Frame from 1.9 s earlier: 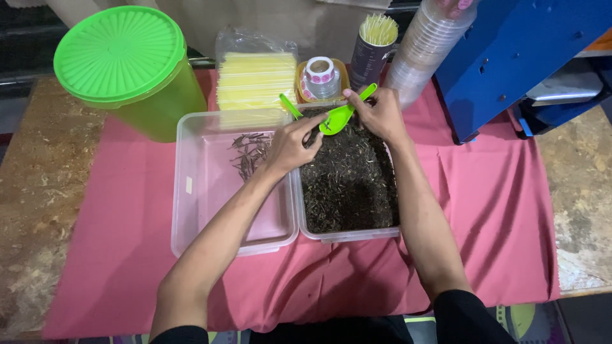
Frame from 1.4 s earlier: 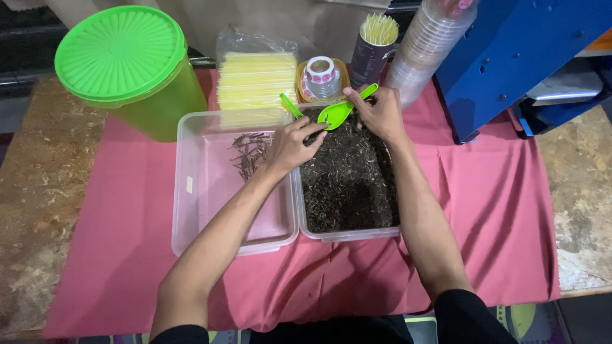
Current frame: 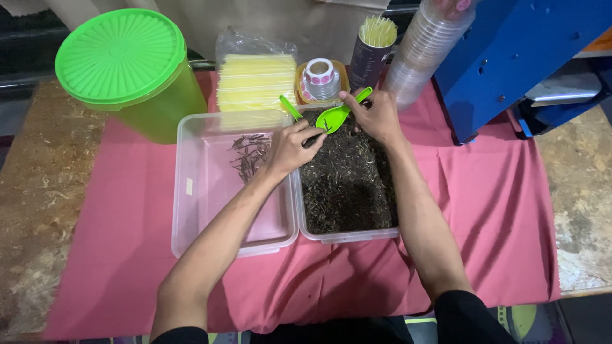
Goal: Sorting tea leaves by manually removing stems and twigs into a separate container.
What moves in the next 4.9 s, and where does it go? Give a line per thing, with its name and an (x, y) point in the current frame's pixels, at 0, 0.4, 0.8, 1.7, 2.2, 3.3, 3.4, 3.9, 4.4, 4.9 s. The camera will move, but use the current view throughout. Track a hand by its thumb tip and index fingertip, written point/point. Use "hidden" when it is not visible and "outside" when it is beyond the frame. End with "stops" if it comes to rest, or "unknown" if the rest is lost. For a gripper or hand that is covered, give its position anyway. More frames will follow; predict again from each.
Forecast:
small brown tea stem: (326, 124) (325, 127) (325, 130) hidden hidden (326, 128) (326, 126) (325, 125) (288, 135) hidden
left hand: (325, 137)/(326, 136) (325, 140)/(330, 125) (325, 138)/(328, 128) (325, 140)/(332, 133) (326, 138)/(330, 135) (323, 133)/(327, 133) (321, 132)/(325, 131) (319, 131)/(322, 127) (288, 138)/(288, 132) (263, 173)/(266, 170)

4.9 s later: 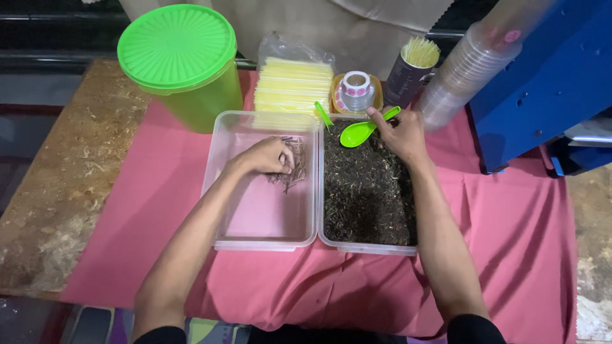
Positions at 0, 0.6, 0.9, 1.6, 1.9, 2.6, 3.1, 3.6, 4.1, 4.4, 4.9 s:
green plastic spoon: (367, 128) (402, 117) (410, 124) (390, 126) (408, 125) (386, 127) (391, 122) (395, 121) (403, 128) (396, 123) (382, 121)
left hand: (289, 173)/(292, 170) (334, 141)/(337, 140) (337, 145)/(341, 140) (340, 136)/(343, 128) (346, 143)/(350, 141) (349, 138)/(359, 134) (345, 133)/(355, 128) (348, 142)/(354, 138) (350, 137)/(352, 133) (348, 137)/(352, 135) (349, 131)/(352, 131)
right hand: (371, 112)/(376, 124) (404, 97)/(414, 113) (412, 105)/(425, 118) (389, 111)/(399, 120) (406, 108)/(418, 120) (380, 115)/(391, 125) (390, 106)/(398, 115) (396, 102)/(406, 114) (404, 106)/(415, 122) (402, 104)/(408, 121) (384, 105)/(386, 116)

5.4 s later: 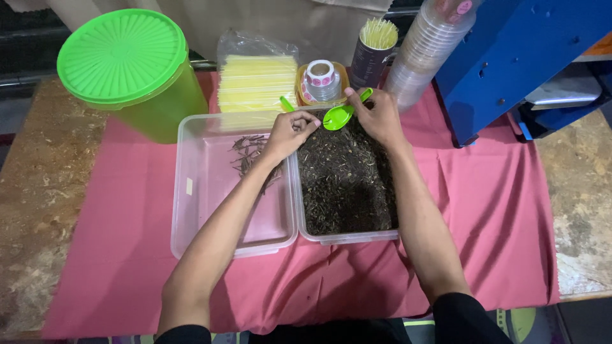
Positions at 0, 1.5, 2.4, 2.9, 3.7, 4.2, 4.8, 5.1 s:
green plastic spoon: (346, 112) (349, 112) (343, 117) (353, 123) (376, 115) (364, 115) (354, 114) (361, 108)
left hand: (317, 125)/(319, 120) (319, 129)/(322, 120) (271, 167)/(273, 166) (288, 136)/(290, 135) (318, 141)/(322, 136) (309, 105)/(320, 115) stops
right hand: (342, 92)/(349, 109) (352, 86)/(351, 105) (343, 91)/(344, 110) (347, 99)/(357, 116) (378, 95)/(388, 103) (358, 108)/(368, 112) (342, 108)/(345, 114) (356, 93)/(364, 97)

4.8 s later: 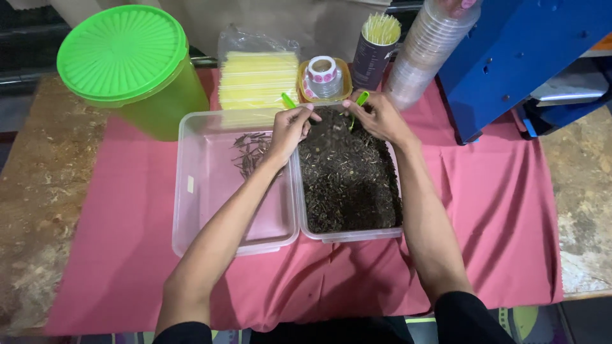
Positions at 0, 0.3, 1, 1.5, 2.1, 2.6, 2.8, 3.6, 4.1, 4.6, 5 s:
green plastic spoon: (356, 111) (362, 105) (365, 134) (360, 125) (364, 118) (346, 101) (339, 98) (332, 105) (355, 109) (326, 144) (355, 121)
left hand: (311, 105)/(319, 116) (312, 105)/(319, 116) (314, 107)/(321, 118) (314, 107)/(321, 118) (309, 108)/(318, 121) (302, 106)/(310, 122) (299, 105)/(305, 121) (292, 105)/(298, 128) (293, 101)/(297, 128) stops
right hand: (344, 105)/(347, 111) (357, 90)/(366, 94) (345, 120)/(355, 137) (344, 101)/(357, 119) (350, 101)/(365, 115) (348, 90)/(347, 101) (348, 93)/(337, 92) (339, 105)/(331, 96) (359, 110)/(353, 102) (324, 147)/(321, 140) (354, 119)/(353, 113)

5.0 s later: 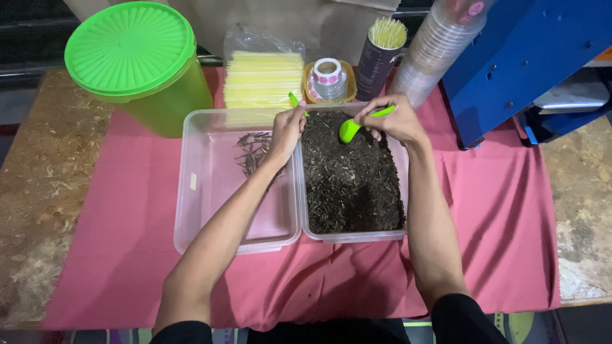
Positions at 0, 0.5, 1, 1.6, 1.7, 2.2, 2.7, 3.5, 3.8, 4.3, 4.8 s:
green plastic spoon: (361, 122) (333, 161) (349, 117) (355, 113) (356, 109) (366, 106) (373, 126) (344, 137) (341, 145) (356, 109) (356, 103)
left hand: (303, 101)/(303, 129) (305, 102)/(304, 130) (305, 103)/(305, 130) (306, 103)/(306, 130) (306, 103)/(306, 130) (307, 105)/(306, 132) (309, 105)/(308, 132) (308, 104)/(307, 132) (309, 105)/(308, 132) (317, 114)/(317, 128) (327, 132)/(325, 125)
right hand: (360, 121)/(358, 115) (335, 165)/(327, 160) (349, 115)/(348, 110) (354, 114)/(353, 105) (356, 113)/(354, 102) (368, 94)/(375, 99) (365, 110)/(379, 116) (338, 120)/(349, 122) (342, 134)/(341, 139) (367, 86)/(363, 96) (366, 86)/(363, 94)

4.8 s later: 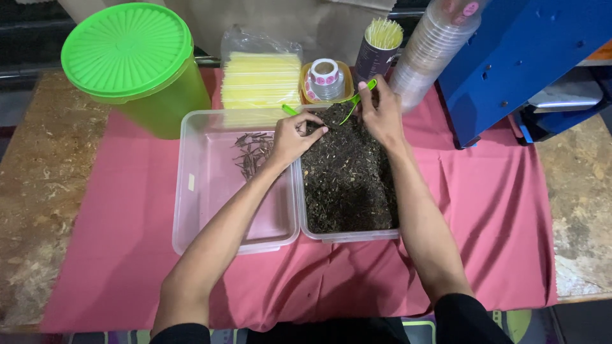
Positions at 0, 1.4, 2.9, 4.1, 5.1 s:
green plastic spoon: (353, 103) (347, 140) (343, 106) (347, 103) (363, 98)
right hand: (362, 86)/(360, 94) (345, 112)/(352, 117) (357, 87)/(360, 93) (366, 84)/(365, 89) (376, 80)/(378, 85)

